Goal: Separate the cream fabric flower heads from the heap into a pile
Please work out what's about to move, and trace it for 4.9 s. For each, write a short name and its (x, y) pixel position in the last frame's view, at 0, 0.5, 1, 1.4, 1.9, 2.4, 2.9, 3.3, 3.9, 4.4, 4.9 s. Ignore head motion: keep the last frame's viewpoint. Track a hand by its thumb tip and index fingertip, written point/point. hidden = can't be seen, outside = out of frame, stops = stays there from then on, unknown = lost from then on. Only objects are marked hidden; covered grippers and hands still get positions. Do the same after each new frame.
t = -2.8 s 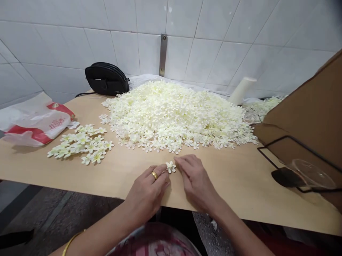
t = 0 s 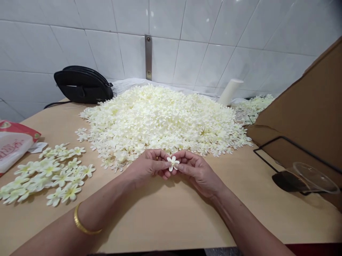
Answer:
cream fabric flower head: (173, 163) (174, 165) (172, 161) (170, 167) (166, 165) (175, 161) (174, 162) (171, 158) (171, 162) (171, 160) (171, 164)
left hand: (175, 163)/(172, 163) (175, 166)/(170, 164) (177, 167)/(175, 161) (178, 175)/(174, 181) (175, 171)/(167, 176) (177, 164)/(171, 173) (174, 165)/(167, 172) (171, 161)/(166, 171) (177, 167)/(177, 162) (177, 165)/(173, 159) (174, 167)/(169, 164)
right hand: (177, 165)/(175, 160) (174, 165)/(175, 161) (177, 159)/(177, 168) (174, 164)/(177, 174) (177, 167)/(178, 177) (180, 160)/(178, 164) (175, 166)/(178, 166) (174, 163)/(175, 162) (174, 160)/(174, 163) (175, 160)/(175, 168) (173, 165)/(176, 169)

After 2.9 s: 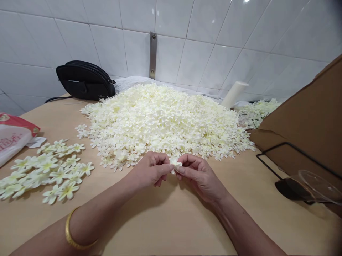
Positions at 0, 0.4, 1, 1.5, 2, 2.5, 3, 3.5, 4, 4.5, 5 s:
cream fabric flower head: (175, 165) (172, 160) (173, 164) (173, 162) (172, 166) (175, 159) (176, 163) (170, 159) (185, 161) (192, 155) hidden
left hand: (175, 168)/(168, 174) (172, 163)/(167, 174) (179, 170)/(178, 165) (179, 168)/(175, 161) (175, 169)/(170, 167) (174, 158)/(175, 165) (176, 158)/(172, 165) (171, 159)/(169, 152) (168, 156)/(165, 156) (155, 159)/(155, 160) (157, 145)/(155, 153)
right hand: (177, 168)/(179, 169) (175, 165)/(176, 165) (176, 163)/(175, 166) (177, 162)/(176, 171) (175, 168)/(177, 172) (182, 162)/(177, 165) (179, 163)/(174, 165) (179, 169)/(172, 162) (181, 160)/(176, 156) (197, 152)/(185, 152) (179, 141)/(180, 154)

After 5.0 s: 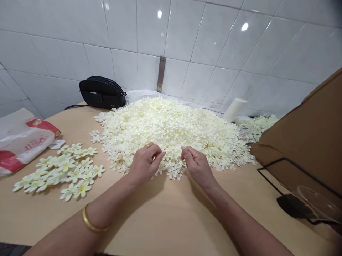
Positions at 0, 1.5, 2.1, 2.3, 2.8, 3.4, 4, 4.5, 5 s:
left hand: (164, 153)/(161, 160) (173, 157)/(168, 166) (175, 161)/(178, 158) (174, 160)/(172, 158) (167, 163)/(167, 157) (173, 160)/(168, 159) (169, 166)/(167, 159) (176, 160)/(173, 165) (171, 157)/(167, 169)
right hand: (183, 150)/(184, 162) (176, 161)/(172, 164) (179, 153)/(170, 152) (173, 159)/(173, 155) (174, 157)/(169, 159) (171, 160)/(172, 163) (173, 159)/(174, 166) (177, 158)/(178, 166) (172, 158)/(176, 166)

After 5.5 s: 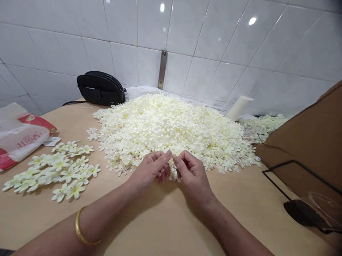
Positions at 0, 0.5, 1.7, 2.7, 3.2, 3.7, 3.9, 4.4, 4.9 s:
cream fabric flower head: (172, 161) (174, 159) (168, 156) (170, 161) (167, 154) (168, 158) (168, 159) (172, 160) (172, 159)
left hand: (173, 156)/(169, 168) (177, 164)/(170, 166) (168, 153)/(164, 158) (171, 160)/(170, 166) (167, 151)/(167, 161) (169, 150)/(168, 166) (169, 151)/(168, 167) (172, 155)/(170, 164) (169, 158)/(164, 161)
right hand: (175, 158)/(180, 170) (179, 155)/(180, 167) (172, 163)/(165, 153) (173, 163)/(168, 170) (175, 163)/(166, 153) (175, 162)/(169, 165) (177, 164)/(170, 167) (177, 159)/(174, 166) (178, 155)/(176, 162)

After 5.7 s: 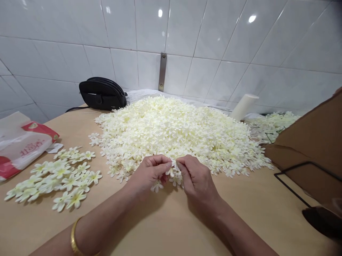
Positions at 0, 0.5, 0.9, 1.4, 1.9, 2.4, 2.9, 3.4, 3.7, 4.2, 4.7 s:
left hand: (175, 163)/(172, 169) (175, 164)/(171, 169) (178, 166)/(176, 169) (178, 168)/(173, 173) (174, 164)/(171, 169) (172, 159)/(167, 169) (175, 166)/(174, 168) (177, 167)/(172, 170) (175, 169)/(171, 171) (171, 163)/(167, 167) (161, 151)/(158, 155)
right hand: (182, 165)/(176, 170) (180, 161)/(177, 164) (178, 162)/(179, 170) (179, 161)/(181, 170) (181, 159)/(178, 163) (177, 168)/(171, 168) (181, 165)/(176, 171) (178, 165)/(175, 171) (179, 164)/(176, 171) (182, 164)/(178, 169) (183, 159)/(177, 158)

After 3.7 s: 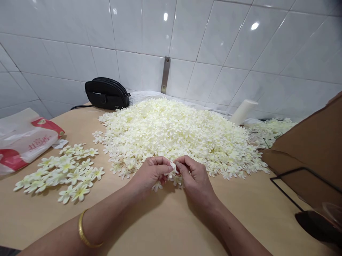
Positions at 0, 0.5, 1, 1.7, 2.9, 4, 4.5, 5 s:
cream fabric flower head: hidden hidden hidden hidden hidden (144, 136) (142, 135) (154, 145)
left hand: (175, 169)/(171, 170) (171, 162)/(168, 166) (162, 151)/(159, 155) (180, 150)/(178, 154) (152, 139)/(147, 131) (152, 140)/(147, 133) (148, 136)/(142, 135) (158, 139)/(153, 146)
right hand: (178, 164)/(176, 171) (182, 164)/(178, 169) (183, 160)/(177, 158) (190, 156)/(183, 147) (186, 151)/(181, 151) (165, 181)/(164, 182) (166, 163)/(163, 169) (167, 153)/(160, 152)

